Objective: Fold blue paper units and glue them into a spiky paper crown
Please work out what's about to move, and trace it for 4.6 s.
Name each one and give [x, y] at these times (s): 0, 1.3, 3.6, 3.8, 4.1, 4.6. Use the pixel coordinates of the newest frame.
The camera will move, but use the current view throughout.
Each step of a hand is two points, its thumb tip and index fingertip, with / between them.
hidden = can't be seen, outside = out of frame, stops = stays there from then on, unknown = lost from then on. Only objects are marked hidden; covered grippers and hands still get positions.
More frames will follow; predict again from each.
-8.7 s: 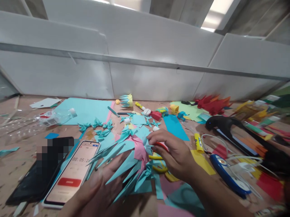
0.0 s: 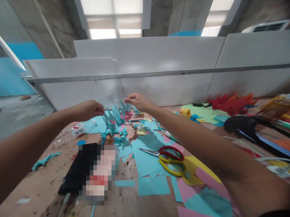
spiky blue and pink paper crown: [118, 116] [112, 118] [114, 115] [114, 115] [112, 110] [116, 104]
left hand: [103, 114]/[102, 116] [101, 114]/[102, 116] [106, 112]/[104, 111] [106, 114]/[103, 115] [105, 109]/[102, 110] [111, 92]/[108, 94]

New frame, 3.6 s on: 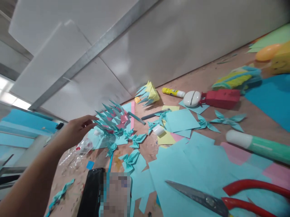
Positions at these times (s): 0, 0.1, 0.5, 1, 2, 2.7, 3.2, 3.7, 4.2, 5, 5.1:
spiky blue and pink paper crown: [113, 121] [114, 121] [105, 116] [80, 121] hidden hidden outside hidden outside outside [115, 204]
left hand: [96, 124]/[97, 120] [99, 126]/[98, 126] [91, 121]/[91, 122] [44, 103]/[54, 107] unknown

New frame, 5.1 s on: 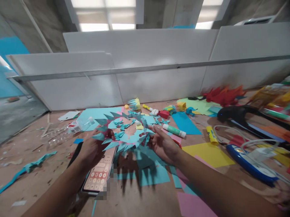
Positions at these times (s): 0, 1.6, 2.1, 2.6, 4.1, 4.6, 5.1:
spiky blue and pink paper crown: [125, 131] hidden [103, 125] [126, 152] hidden [100, 120] [100, 120]
black smartphone with charging cable: [76, 154] [76, 154] [76, 154] [76, 154] [76, 154] [76, 154] [77, 171]
right hand: [153, 126]/[146, 126] [126, 174]/[126, 151] [149, 138]/[146, 133] [152, 138]/[142, 136] [151, 134]/[144, 132] [150, 136]/[143, 133] [147, 140]/[142, 134]

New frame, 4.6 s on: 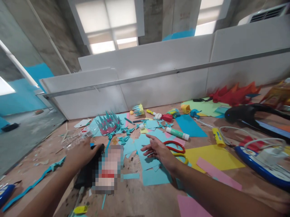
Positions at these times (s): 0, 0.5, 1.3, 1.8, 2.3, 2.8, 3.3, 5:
spiky blue and pink paper crown: [108, 125] [108, 125] [108, 125] [110, 126] [110, 125] [103, 123] [104, 129] [97, 129]
left hand: [102, 146]/[94, 142] [100, 159]/[91, 154] [107, 113]/[104, 109] [117, 117]/[110, 118] [117, 114]/[115, 112] [107, 111]/[105, 109] [103, 123]/[98, 124] [94, 108]/[96, 110]
right hand: [150, 138]/[146, 136] [148, 141]/[145, 136] [144, 155]/[141, 138] [143, 159]/[141, 138] [143, 158]/[141, 137] [142, 160]/[140, 139] [140, 164]/[139, 141] [150, 138]/[145, 134]

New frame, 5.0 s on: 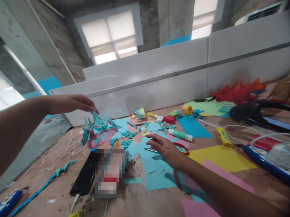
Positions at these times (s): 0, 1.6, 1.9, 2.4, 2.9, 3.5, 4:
spiky blue and pink paper crown: [99, 133] [114, 125] [118, 124] [116, 128] stops
black smartphone with charging cable: [86, 172] [86, 172] [86, 172] [88, 171] [90, 171] [144, 156] [141, 161]
left hand: [96, 112]/[97, 115] [104, 122]/[104, 121] [108, 122]/[107, 121] [96, 158]/[90, 150] [95, 169]/[88, 158] [142, 144]/[136, 139] [134, 147]/[136, 146]

